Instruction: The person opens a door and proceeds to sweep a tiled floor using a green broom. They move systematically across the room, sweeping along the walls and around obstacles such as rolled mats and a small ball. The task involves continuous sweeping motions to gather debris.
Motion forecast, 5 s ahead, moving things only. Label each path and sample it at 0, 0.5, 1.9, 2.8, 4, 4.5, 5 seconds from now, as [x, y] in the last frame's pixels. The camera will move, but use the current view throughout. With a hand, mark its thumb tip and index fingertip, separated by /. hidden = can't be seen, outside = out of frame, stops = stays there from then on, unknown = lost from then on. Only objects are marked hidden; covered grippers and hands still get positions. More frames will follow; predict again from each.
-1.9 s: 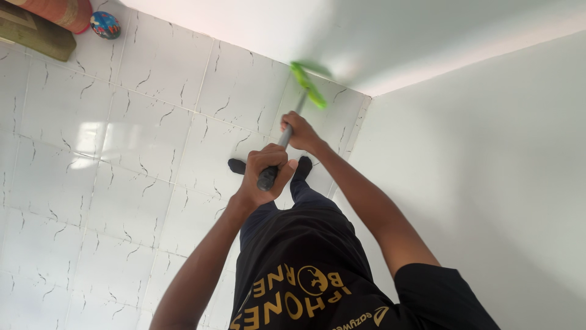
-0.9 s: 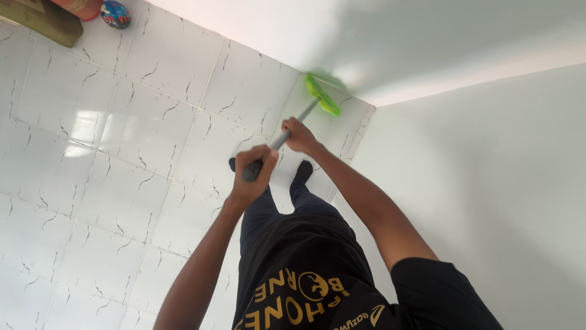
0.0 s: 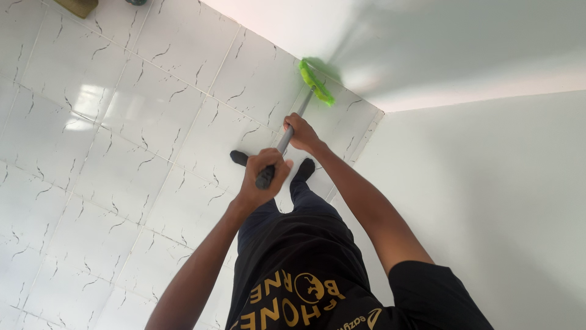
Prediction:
green broom with grey handle: [292, 127] [307, 130] [198, 94] [175, 100] [188, 38] [153, 46] [162, 18]
left hand: [290, 162]/[275, 175] [294, 150]/[287, 151] [175, 120]/[158, 131] [136, 124]/[120, 137] [145, 36]/[140, 39] [127, 26]/[126, 49] outside/[114, 18]
right hand: [290, 130]/[289, 130] [304, 135]/[306, 133] [217, 108]/[217, 108] [199, 109]/[200, 109] [208, 54]/[211, 55] [176, 59]/[181, 65] [195, 37]/[194, 38]

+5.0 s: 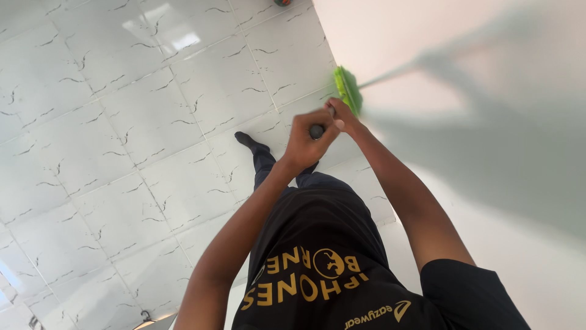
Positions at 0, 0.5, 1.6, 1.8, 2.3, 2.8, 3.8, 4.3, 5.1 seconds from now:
green broom with grey handle: [331, 110] [293, 112] [297, 108] [296, 105] [316, 126] [289, 107] [268, 72] [281, 33] [187, 1]
left hand: [338, 125]/[327, 137] [307, 125]/[299, 140] [318, 125]/[306, 142] [306, 118]/[289, 137] [327, 144]/[318, 155] [322, 129]/[305, 146] [264, 80]/[243, 94] [267, 45]/[248, 51] outside
right hand: [327, 110]/[326, 109] [285, 116]/[287, 115] [289, 110]/[291, 108] [292, 106]/[295, 107] [302, 124]/[310, 125] [274, 110]/[286, 117] [261, 85]/[273, 89] [280, 51]/[291, 54] [196, 28]/[210, 37]

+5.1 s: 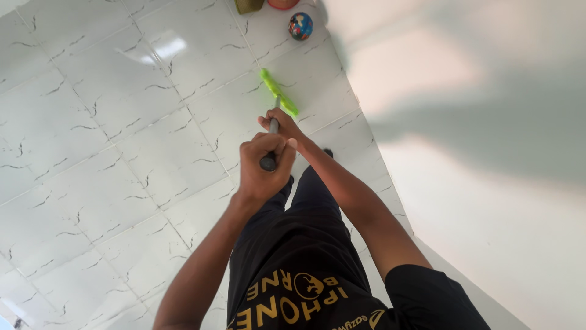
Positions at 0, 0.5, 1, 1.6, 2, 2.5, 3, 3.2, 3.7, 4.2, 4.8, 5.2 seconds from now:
green broom with grey handle: [275, 122] [326, 83] [316, 39] [319, 9] [315, 15] [274, 54] [271, 44] [301, 21] [300, 36] [321, 8] [300, 58] [277, 56]
small blue patterned ball: [300, 27] [300, 27] outside outside outside outside outside [118, 3] [72, 15] [31, 24] hidden hidden
left hand: [291, 143]/[274, 164] [325, 98]/[307, 119] [341, 35]/[331, 59] outside/[342, 23] [338, 7]/[331, 34] [299, 36]/[302, 67] [292, 43]/[288, 68] [322, 25]/[317, 42] [329, 21]/[325, 39] [334, 4]/[325, 28] [313, 61]/[315, 78] [307, 49]/[306, 75]
right hand: [260, 120]/[272, 125] [308, 83]/[318, 88] [293, 57]/[307, 62] [294, 39]/[305, 48] [290, 40]/[304, 44] [257, 85]/[272, 83] [257, 73]/[271, 71] [288, 51]/[299, 49] [282, 64]/[294, 64] [300, 28]/[312, 35] [284, 83]/[295, 81] [260, 87]/[272, 86]

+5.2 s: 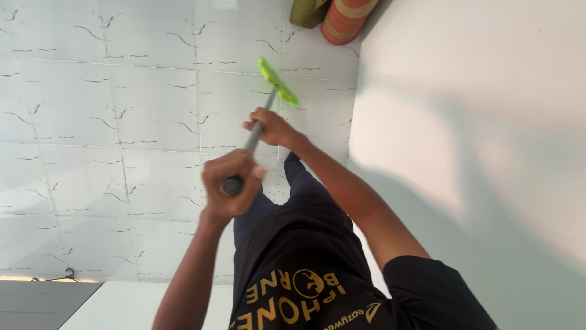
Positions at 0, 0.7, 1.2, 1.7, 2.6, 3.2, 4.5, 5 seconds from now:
green broom with grey handle: [259, 126] [286, 124] [254, 89] [213, 46] [201, 41] [174, 8] outside outside
left hand: [259, 167]/[248, 187] [290, 152]/[281, 149] [259, 116]/[247, 125] [226, 66]/[221, 60] [232, 69]/[229, 66] [206, 34]/[203, 30] outside outside
right hand: [243, 126]/[256, 129] [272, 123]/[282, 123] [252, 96]/[257, 89] [211, 84]/[173, 12] [143, 52]/[163, 67] [111, 7]/[139, 33] outside outside

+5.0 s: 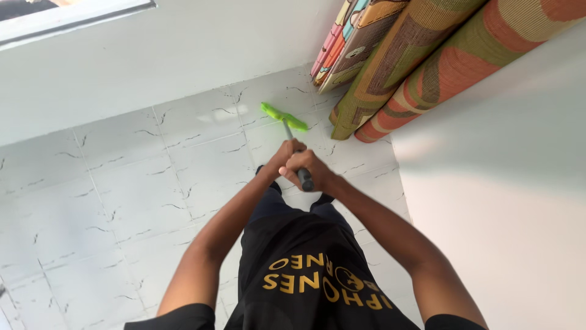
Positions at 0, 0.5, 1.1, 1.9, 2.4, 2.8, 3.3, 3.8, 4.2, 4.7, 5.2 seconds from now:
green broom with grey handle: [294, 147] [288, 105] [270, 121] [284, 120] [293, 108] [289, 110] [281, 132] [282, 116] [280, 110] [274, 122] [254, 121]
left hand: [306, 156]/[305, 153] [299, 119]/[295, 116] [282, 136]/[278, 133] [296, 132]/[293, 127] [303, 120]/[300, 116] [301, 125]/[299, 121] [297, 146]/[294, 140] [296, 129]/[294, 123] [292, 123]/[287, 121] [291, 135]/[287, 131] [271, 129]/[267, 127]
right hand: [281, 171]/[296, 176] [263, 120]/[278, 128] [250, 137]/[266, 148] [267, 127]/[282, 140] [271, 115]/[286, 131] [269, 116]/[285, 131] [268, 138]/[285, 152] [262, 124]/[279, 139] [267, 120]/[279, 133] [269, 126]/[283, 141] [239, 124]/[250, 128]

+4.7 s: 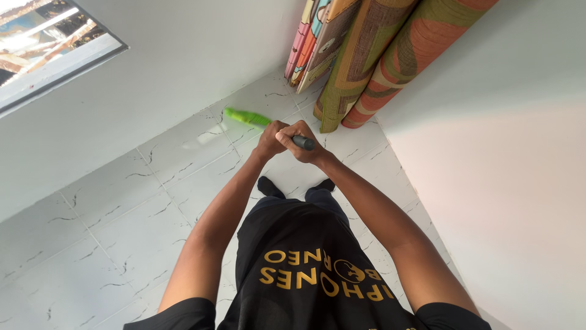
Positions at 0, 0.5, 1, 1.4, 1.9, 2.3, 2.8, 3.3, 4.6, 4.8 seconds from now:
green broom with grey handle: [277, 131] [257, 135] [248, 122] [221, 79] [258, 78] [247, 115] [241, 143] [275, 119] [189, 132] [174, 147]
left hand: [293, 139]/[288, 137] [272, 138]/[268, 137] [234, 136]/[216, 111] [228, 63]/[229, 62] [257, 66]/[263, 68] [263, 112]/[269, 111] [272, 147]/[274, 154] [267, 135]/[279, 139] [194, 114]/[202, 117] [181, 128]/[191, 131]
right hand: [277, 135]/[294, 147] [248, 141]/[258, 143] [241, 127]/[247, 127] [231, 98]/[233, 89] [273, 93]/[269, 91] [255, 127]/[258, 122] [249, 138]/[242, 141] [280, 123]/[281, 115] [204, 139]/[205, 134] [188, 157]/[189, 149]

